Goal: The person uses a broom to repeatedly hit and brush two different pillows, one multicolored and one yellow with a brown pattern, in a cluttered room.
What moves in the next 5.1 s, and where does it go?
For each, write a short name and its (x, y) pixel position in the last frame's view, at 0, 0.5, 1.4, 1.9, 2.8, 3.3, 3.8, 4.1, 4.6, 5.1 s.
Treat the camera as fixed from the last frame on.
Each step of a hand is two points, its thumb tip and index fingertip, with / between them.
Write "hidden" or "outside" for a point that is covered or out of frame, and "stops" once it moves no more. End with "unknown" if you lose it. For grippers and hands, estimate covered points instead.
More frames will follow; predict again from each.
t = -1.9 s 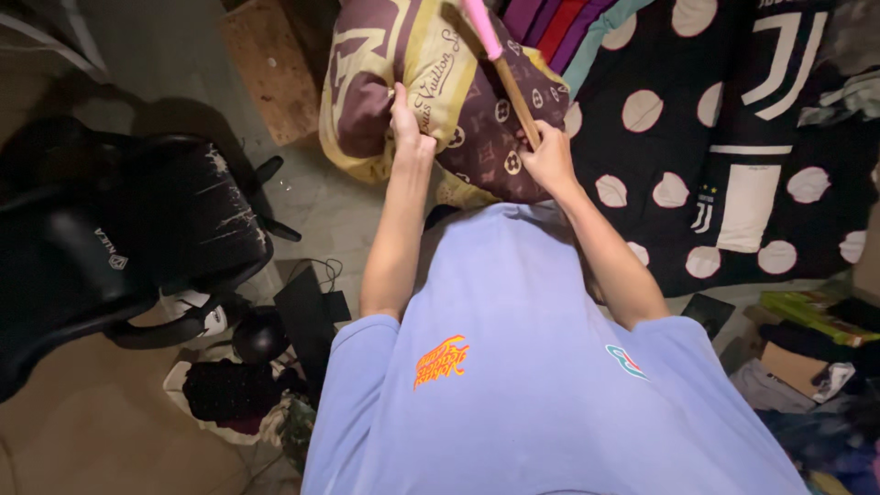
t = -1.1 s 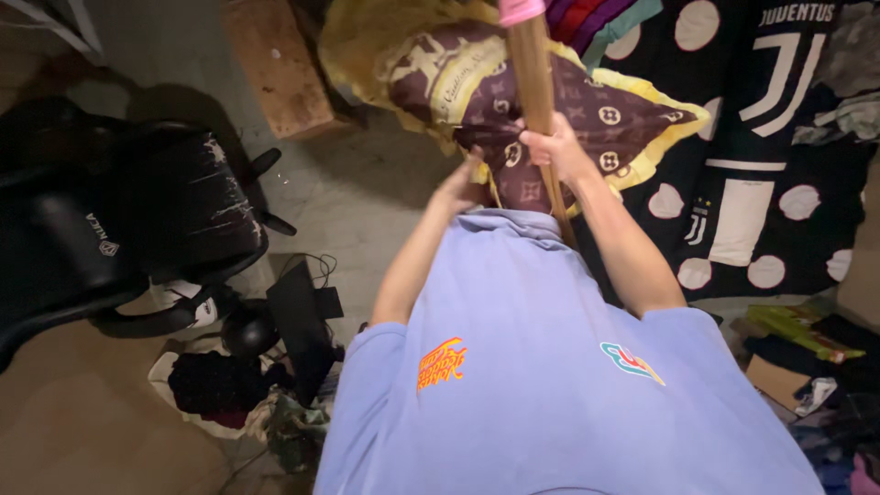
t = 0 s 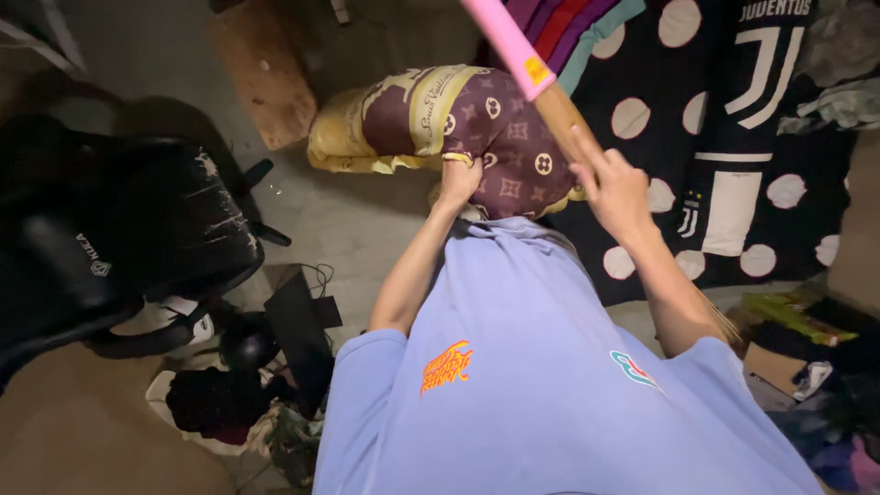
brown and yellow patterned pillow: (454, 133) (476, 120) (475, 120) (481, 122) (479, 130) (492, 127) (528, 123) (521, 133) (546, 79) (509, 100)
stick broom with pink handle: (591, 158) (594, 167) (585, 184) (599, 199) (633, 185) (633, 163) (626, 74) (625, 80) (691, 146) (597, 185)
left hand: (480, 157)/(476, 158) (473, 142)/(469, 153) (462, 138)/(456, 145) (463, 143)/(458, 150) (453, 143)/(450, 154) (445, 129)/(448, 129) (430, 164)/(425, 145) (457, 195)/(413, 132) (490, 114)/(491, 99) (439, 127)/(455, 108)
right hand: (573, 172)/(575, 135) (583, 175)/(584, 140) (572, 203)/(578, 167) (590, 184)/(596, 147) (619, 197)/(628, 178) (589, 174)/(630, 148) (615, 93)/(610, 62) (593, 97)/(594, 71) (681, 156)/(713, 111) (593, 190)/(599, 156)

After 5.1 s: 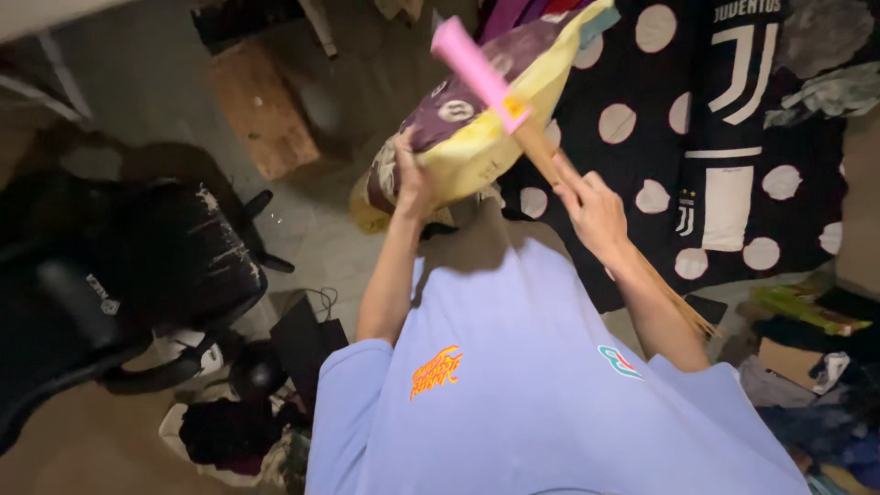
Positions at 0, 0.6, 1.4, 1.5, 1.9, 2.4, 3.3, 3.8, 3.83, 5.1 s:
brown and yellow patterned pillow: (474, 113) (458, 93) (433, 103) (430, 96) (422, 84) (416, 96) (412, 131) (405, 123) (407, 124) (434, 95)
stick broom with pink handle: (567, 186) (607, 118) (596, 79) (587, 96) (567, 100) (549, 95) (539, 167) (561, 159) (547, 169) (530, 197)
left hand: (410, 144)/(424, 125) (408, 126)/(402, 109) (366, 120)/(395, 91) (370, 109)/(400, 79) (373, 106)/(402, 78) (370, 114)/(394, 86) (365, 169)/(387, 143) (357, 162)/(379, 133) (358, 160)/(380, 132) (380, 114)/(410, 91)
right hand: (564, 191)/(565, 158) (576, 122)/(584, 116) (591, 60)/(615, 22) (569, 87)/(588, 49) (565, 109)/(567, 61) (539, 110)/(535, 70) (528, 172)/(524, 147) (553, 174)/(565, 144) (541, 184)/(547, 150) (541, 214)/(520, 175)

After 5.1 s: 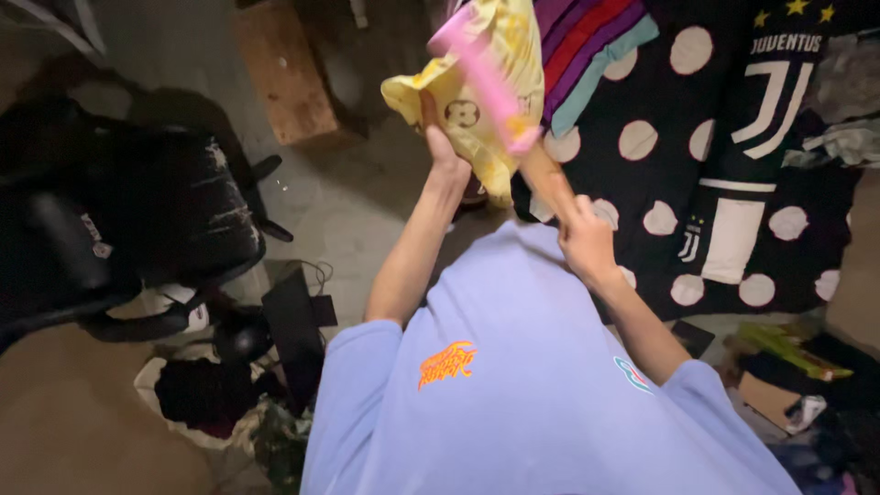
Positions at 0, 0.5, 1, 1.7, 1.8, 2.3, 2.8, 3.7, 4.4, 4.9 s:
brown and yellow patterned pillow: (478, 80) (466, 77) (431, 86) (443, 84) (446, 80) (457, 81) (452, 83) (461, 86) (455, 81) (448, 87)
stick broom with pink handle: (561, 199) (561, 193) (573, 201) (589, 149) (592, 149) (594, 164) (575, 205) (573, 215) (573, 196) (547, 193)
left hand: (420, 91)/(453, 72) (413, 99)/(441, 77) (379, 110)/(403, 84) (385, 115)/(413, 84) (388, 115)/(416, 87) (400, 109)/(431, 83) (396, 102)/(419, 76) (406, 107)/(439, 79) (398, 100)/(427, 73) (388, 106)/(416, 77)
right hand: (568, 218)/(556, 175) (565, 211)/(567, 170) (577, 221)/(568, 174) (573, 153)/(576, 112) (586, 148)/(600, 111) (579, 175)/(581, 144) (567, 209)/(560, 172) (588, 242)/(584, 190) (578, 213)/(578, 161) (552, 201)/(547, 157)

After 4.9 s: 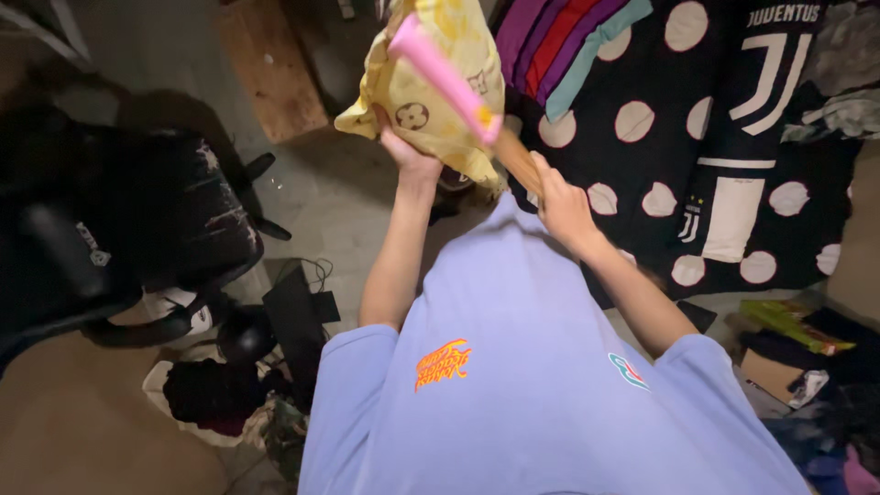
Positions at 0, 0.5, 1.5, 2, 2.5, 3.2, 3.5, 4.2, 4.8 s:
brown and yellow patterned pillow: (433, 83) (455, 96) (428, 63) (455, 68) (450, 87) (461, 95) (476, 91) (477, 95) (483, 103)
stick broom with pink handle: (539, 186) (527, 101) (593, 79) (604, 35) (532, 158) (521, 157) (540, 167) (603, 164) (563, 176)
left hand: (373, 104)/(400, 73) (399, 120)/(435, 96) (444, 112)/(422, 76) (455, 124)/(468, 117) (432, 125)/(462, 120) (433, 125)/(471, 124) (449, 122)/(482, 124) (453, 125)/(476, 121) (453, 130)/(474, 126)
right hand: (545, 193)/(537, 148) (493, 91)/(498, 65) (571, 46)/(571, 34) (560, 34)/(589, 10) (511, 167)/(508, 124) (518, 184)/(506, 149) (534, 186)/(526, 151) (593, 180)/(597, 149) (558, 192)/(556, 159)

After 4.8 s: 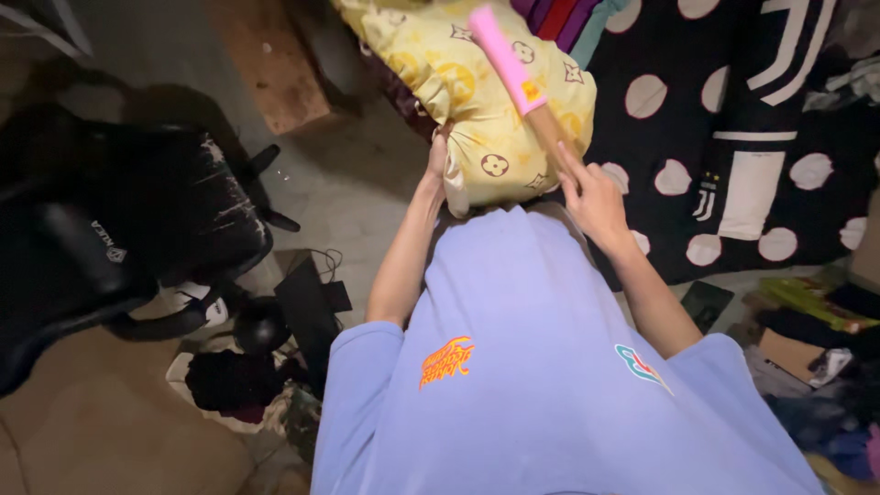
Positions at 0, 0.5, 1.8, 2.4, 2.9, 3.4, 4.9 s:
stick broom with pink handle: (567, 165) (538, 167) (592, 164) (540, 182) (615, 114) (617, 111) (551, 164)
left hand: (451, 119)/(473, 114) (454, 126)/(474, 126) (449, 150)/(465, 148) (448, 136)/(468, 132) (425, 118)/(453, 97) (386, 146)/(380, 112) (496, 157)/(491, 141)
right hand: (561, 181)/(559, 147) (540, 188)/(527, 147) (581, 165)/(581, 136) (535, 196)/(522, 163) (583, 105)/(604, 85) (610, 81)/(598, 76) (541, 183)/(536, 146)

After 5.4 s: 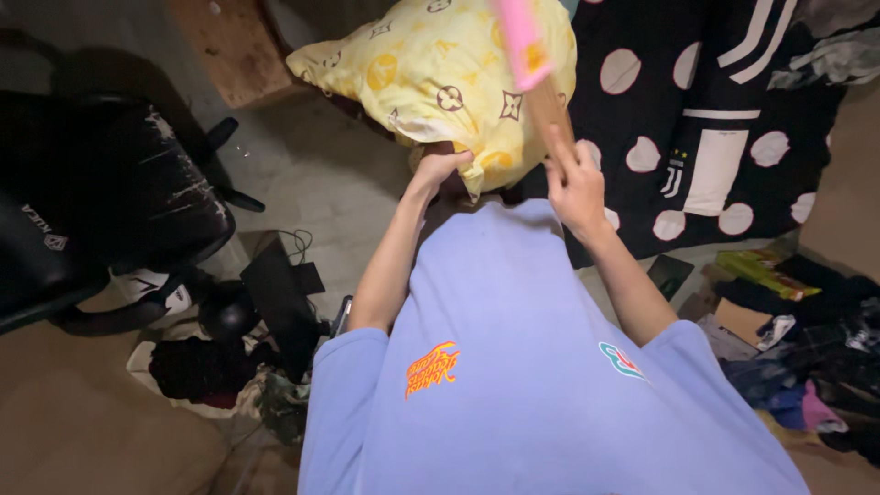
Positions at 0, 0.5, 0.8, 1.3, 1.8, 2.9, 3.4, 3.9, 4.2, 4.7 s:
brown and yellow patterned pillow: (454, 80) (440, 87) (443, 81) (447, 78) (448, 76) (457, 70) (459, 56) (488, 56) (510, 41) (451, 68)
stick broom with pink handle: (564, 154) (580, 150) (580, 157) (635, 141) (583, 157) (548, 167) (624, 97) (652, 90) (672, 74) (686, 116)
left hand: (472, 155)/(470, 141) (470, 159)/(465, 139) (464, 159)/(466, 140) (460, 157)/(459, 137) (464, 153)/(463, 137) (474, 150)/(471, 133) (445, 135)/(453, 131) (417, 147)/(406, 100) (462, 131)/(439, 98) (438, 64)/(436, 49)
right hand: (550, 161)/(553, 124) (567, 161)/(573, 125) (571, 168)/(574, 135) (624, 143)/(640, 123) (574, 168)/(577, 136) (536, 180)/(527, 139) (596, 76)/(605, 60) outside/(675, 8) outside (678, 74)/(707, 31)

